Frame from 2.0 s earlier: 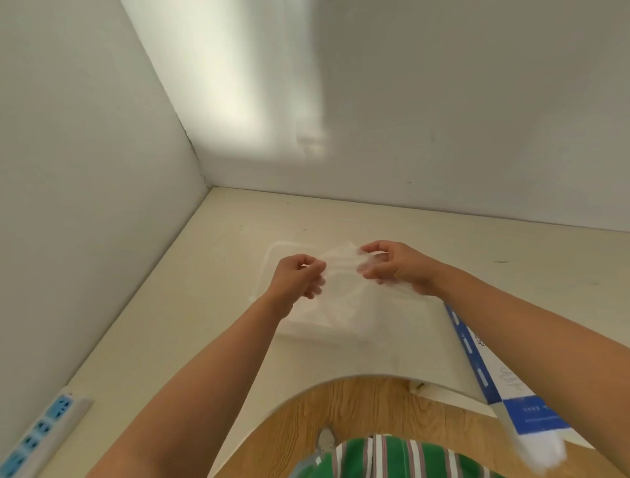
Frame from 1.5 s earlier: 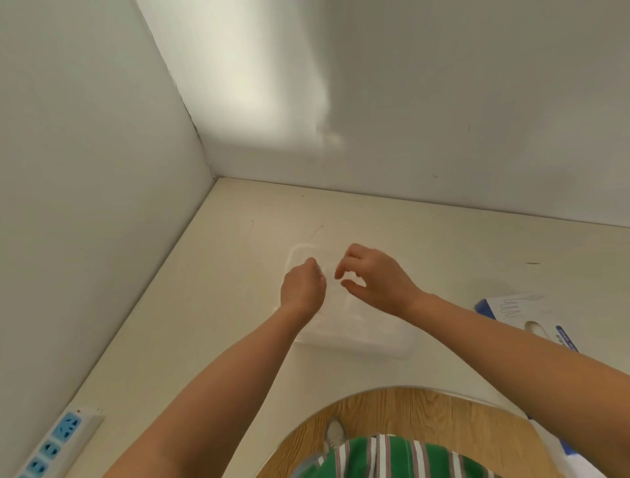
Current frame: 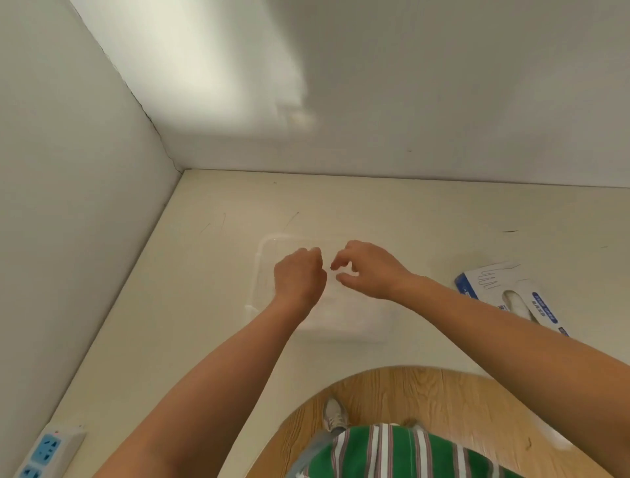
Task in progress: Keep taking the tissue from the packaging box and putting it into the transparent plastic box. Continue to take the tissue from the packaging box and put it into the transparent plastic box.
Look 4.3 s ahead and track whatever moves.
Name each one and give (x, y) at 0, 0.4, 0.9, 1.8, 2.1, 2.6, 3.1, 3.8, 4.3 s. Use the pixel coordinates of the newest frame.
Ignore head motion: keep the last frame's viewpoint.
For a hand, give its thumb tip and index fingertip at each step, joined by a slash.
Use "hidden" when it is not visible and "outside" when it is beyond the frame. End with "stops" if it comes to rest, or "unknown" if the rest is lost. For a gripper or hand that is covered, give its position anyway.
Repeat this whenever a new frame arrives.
blue and white cardboard box: (517, 310) (517, 310) (528, 336) (523, 337) stops
thin translucent plastic glove: hidden hidden hidden (539, 290) (520, 290) (435, 302) (355, 296) (315, 300) (318, 298)
left hand: (310, 264)/(316, 262) (453, 265)/(449, 267) (508, 316)/(493, 308) (482, 269)/(497, 278) (496, 235)/(487, 256) (411, 271)/(431, 255) (330, 259)/(330, 268) (283, 286)/(284, 274) (313, 316)/(302, 276)
right hand: (337, 272)/(332, 267) (485, 278)/(478, 281) (516, 309)/(502, 294) (566, 249)/(574, 249) (521, 258)/(526, 248) (441, 249)/(443, 256) (341, 273)/(333, 259) (319, 306)/(313, 271) (320, 310)/(311, 274)

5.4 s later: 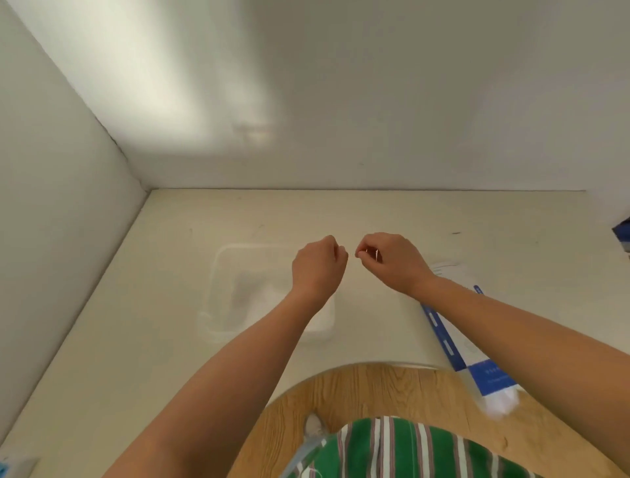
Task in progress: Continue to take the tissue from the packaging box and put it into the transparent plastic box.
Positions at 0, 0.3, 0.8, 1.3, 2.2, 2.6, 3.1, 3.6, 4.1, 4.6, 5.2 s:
blue and white cardboard box: (463, 330) (463, 330) (464, 325) (468, 329) (463, 314) stops
thin translucent plastic glove: hidden hidden hidden (480, 284) (402, 302) (348, 295) (288, 300) (276, 301) (276, 305) (277, 306) (285, 304)
left hand: (337, 243)/(333, 256) (429, 282)/(420, 293) (447, 318)/(444, 318) (448, 319)/(442, 316) (398, 252)/(400, 253) (307, 237)/(312, 253) (258, 262)/(258, 266) (237, 283)/(247, 263) (260, 311)/(267, 282) (268, 332)/(265, 278) (301, 250)/(304, 253)
right hand: (362, 252)/(359, 257) (457, 288)/(452, 291) (459, 301)/(453, 299) (489, 251)/(486, 253) (411, 248)/(400, 270) (348, 247)/(353, 239) (283, 252)/(281, 234) (283, 318)/(277, 277) (269, 291)/(261, 279) (293, 332)/(281, 277) (323, 251)/(312, 253)

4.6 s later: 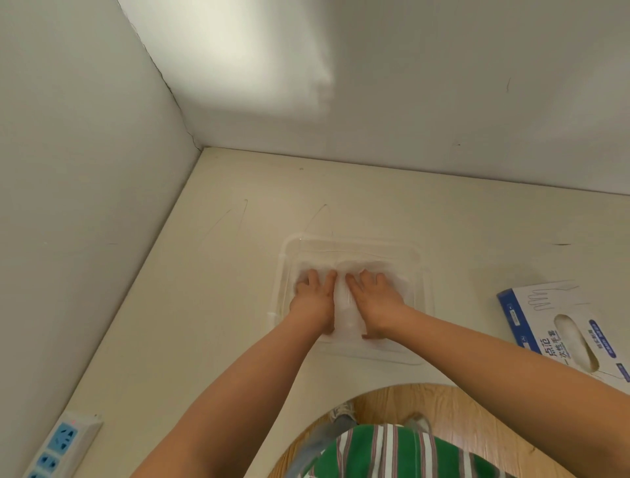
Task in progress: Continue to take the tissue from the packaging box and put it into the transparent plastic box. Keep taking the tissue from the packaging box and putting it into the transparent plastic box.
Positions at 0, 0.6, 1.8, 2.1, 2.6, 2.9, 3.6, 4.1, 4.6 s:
blue and white cardboard box: (569, 338) (569, 338) (572, 367) (571, 358) stops
thin translucent plastic glove: (343, 304) (364, 315) (364, 315) (364, 315) (364, 315) hidden hidden hidden hidden
thin translucent plastic glove: hidden hidden (619, 325) (610, 325) (528, 345) (475, 336) (344, 313) (341, 304) (340, 302)
left hand: (329, 330)/(329, 268) (393, 257)/(394, 259) (561, 355)/(539, 332) (537, 285)/(558, 297) (530, 288)/(538, 293) (454, 279)/(452, 287) (302, 265)/(305, 268) (326, 311)/(324, 272) (331, 331)/(328, 267)
right hand: (358, 336)/(348, 271) (425, 264)/(410, 264) outside outside (564, 278)/(509, 303) (483, 271)/(509, 269) (337, 313)/(334, 274) (341, 321)/(341, 280) (360, 322)/(344, 273)

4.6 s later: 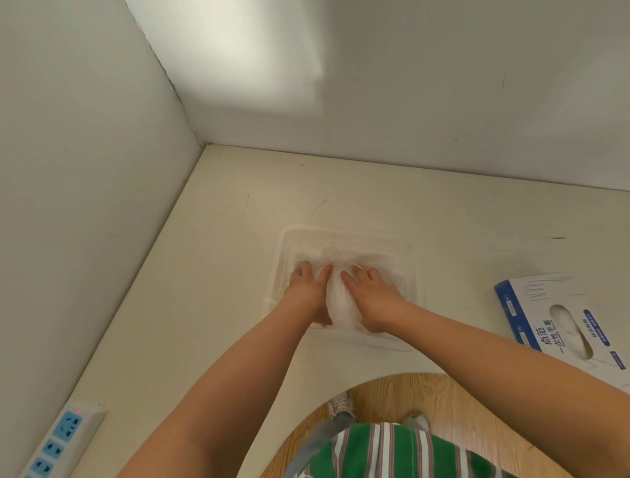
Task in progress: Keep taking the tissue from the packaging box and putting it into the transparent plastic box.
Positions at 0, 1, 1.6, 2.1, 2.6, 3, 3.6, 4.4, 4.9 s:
blue and white cardboard box: (565, 330) (565, 330) (561, 354) (571, 357) (567, 340) stops
thin translucent plastic glove: hidden hidden hidden outside (586, 315) (512, 308) (415, 310) (353, 296) (345, 296)
left hand: (331, 322)/(327, 260) (522, 300)/(516, 304) (547, 333)/(530, 315) (546, 325)/(544, 325) (574, 284)/(553, 291) (507, 251)/(529, 255) (377, 247)/(375, 255) (319, 253)/(319, 259) (338, 290)/(336, 268)
right hand: (360, 313)/(343, 265) (558, 296)/(549, 301) (559, 321)/(558, 326) outside (583, 289)/(586, 264) (535, 258)/(500, 267) (434, 288)/(430, 238) (347, 288)/(338, 264) (346, 313)/(335, 267)

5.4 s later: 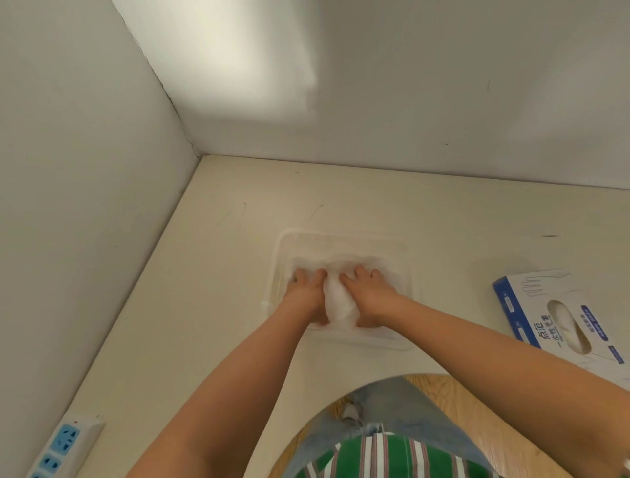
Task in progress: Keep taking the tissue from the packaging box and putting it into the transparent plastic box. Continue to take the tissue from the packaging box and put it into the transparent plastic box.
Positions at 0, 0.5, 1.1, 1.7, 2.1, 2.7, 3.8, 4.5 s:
blue and white cardboard box: (563, 326) (563, 326) (560, 350) (550, 344) (556, 348) (549, 339) stops
thin translucent plastic glove: hidden hidden hidden hidden (612, 303) (538, 326) (362, 296) (344, 295)
left hand: (327, 320)/(321, 270) (382, 253)/(383, 258) (534, 327)/(529, 325) (530, 334)/(528, 324) (530, 326)/(531, 329) (522, 276)/(538, 274) (328, 251)/(326, 256) (329, 282)/(334, 270)
right hand: (349, 320)/(341, 270) (419, 242)/(410, 246) (567, 331)/(560, 316) (551, 313)/(550, 314) outside (562, 266)/(545, 264) (373, 244)/(376, 225) (336, 314)/(332, 272)

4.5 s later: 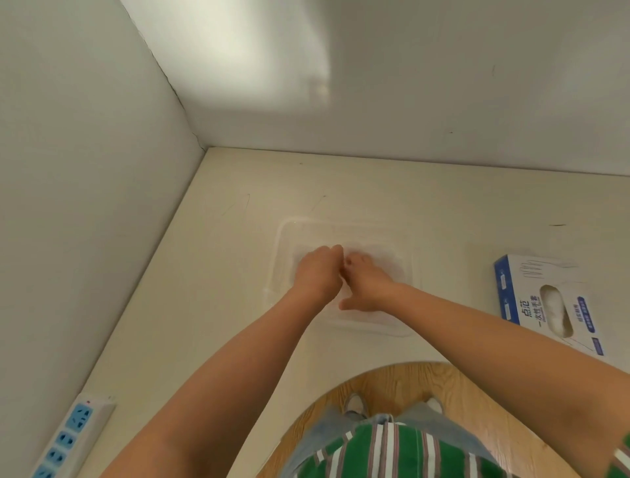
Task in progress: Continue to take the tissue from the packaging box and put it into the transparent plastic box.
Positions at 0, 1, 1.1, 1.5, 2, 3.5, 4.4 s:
blue and white cardboard box: (549, 310) (549, 310) (549, 310) (557, 336) (551, 332) (548, 319) (548, 319)
thin translucent plastic glove: hidden hidden hidden hidden hidden (460, 287) (353, 284)
left hand: (330, 271)/(335, 259) (391, 226)/(388, 228) (442, 233)/(437, 230) (538, 314)/(532, 310) (528, 314)/(522, 306) (442, 239)/(441, 245) (324, 243)/(322, 244)
right hand: (336, 303)/(333, 262) (419, 226)/(408, 226) (466, 237)/(454, 237) (558, 305)/(541, 299) (548, 305)/(538, 308) (479, 228)/(457, 241) (353, 238)/(348, 217)

